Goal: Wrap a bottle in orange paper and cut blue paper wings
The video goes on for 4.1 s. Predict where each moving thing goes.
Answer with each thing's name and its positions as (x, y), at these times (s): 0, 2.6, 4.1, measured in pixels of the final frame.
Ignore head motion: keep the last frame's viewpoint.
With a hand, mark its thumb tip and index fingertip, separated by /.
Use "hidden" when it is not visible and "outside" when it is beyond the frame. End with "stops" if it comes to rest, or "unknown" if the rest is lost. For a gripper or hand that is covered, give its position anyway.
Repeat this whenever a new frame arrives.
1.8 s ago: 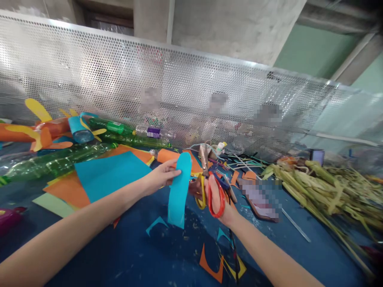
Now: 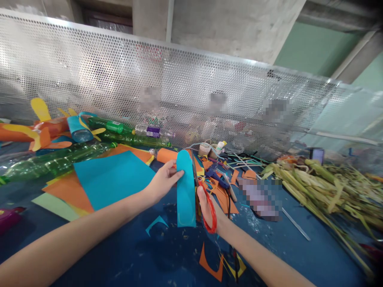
blue paper strip: (186, 188) (184, 197) (185, 196)
right hand: (193, 189)/(191, 181) (194, 189)/(190, 206) (194, 190)/(198, 204)

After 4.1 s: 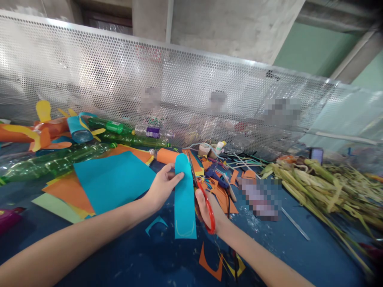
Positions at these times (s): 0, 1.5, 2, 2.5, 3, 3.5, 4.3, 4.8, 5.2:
blue paper strip: (184, 196) (174, 204) (185, 224) (169, 189) (176, 195) (177, 193) (183, 202) (187, 204) (188, 203)
scissors with red and yellow handles: (200, 194) (201, 184) (207, 182) (204, 188) (200, 195) (199, 194) (201, 194) stops
left hand: (186, 172)/(184, 171) (189, 189)/(191, 186) (182, 226)/(190, 214) (183, 168)/(183, 168) (187, 170)/(188, 172) (186, 170)/(187, 169) (188, 173)/(190, 172) (189, 174)/(190, 174) (189, 175)/(190, 175)
right hand: (193, 190)/(198, 203) (193, 195)/(195, 192) (197, 180)/(196, 186) unknown

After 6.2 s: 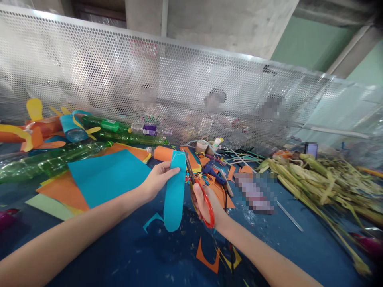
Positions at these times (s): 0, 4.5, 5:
blue paper strip: (175, 191) (148, 181) (146, 177)

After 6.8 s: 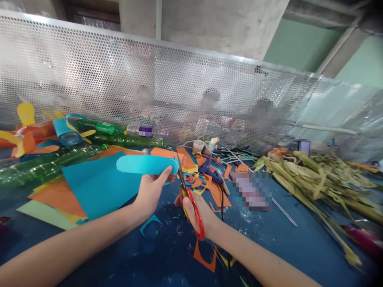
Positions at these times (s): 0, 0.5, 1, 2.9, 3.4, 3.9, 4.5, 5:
blue paper strip: (148, 164) (151, 166) (151, 168) (141, 168) (141, 168) (145, 168) (149, 162) (148, 149)

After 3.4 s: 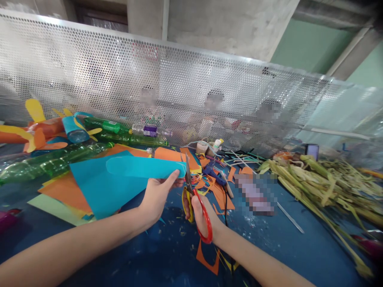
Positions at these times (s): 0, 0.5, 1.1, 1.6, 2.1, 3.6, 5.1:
blue paper strip: (147, 167) (150, 167) (155, 161) (154, 148) (159, 145) (168, 157) (168, 157)
left hand: (181, 171)/(181, 175) (181, 170)/(180, 175) (176, 167)/(178, 172) (173, 163)/(174, 166) (172, 162)/(174, 166) (177, 166)/(177, 174) (172, 161)/(174, 162)

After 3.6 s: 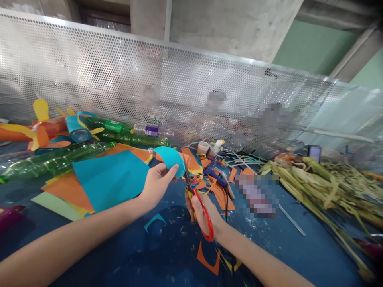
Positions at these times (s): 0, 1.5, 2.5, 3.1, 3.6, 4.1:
blue paper strip: (170, 157) (169, 157) (178, 178) (166, 210) (177, 192) (180, 194)
scissors with red and yellow handles: (194, 197) (195, 195) (207, 181) (201, 180) (198, 188) (197, 191)
left hand: (179, 166)/(178, 174) (174, 161)/(175, 162) (164, 157)/(185, 178) (189, 196)/(189, 201) (183, 168)/(184, 173) (185, 168)/(185, 175)
right hand: (188, 197)/(189, 209) (188, 193)/(196, 208) (197, 185)/(199, 187) (196, 190)/(194, 188) (195, 183)/(186, 194) (192, 189)/(185, 199)

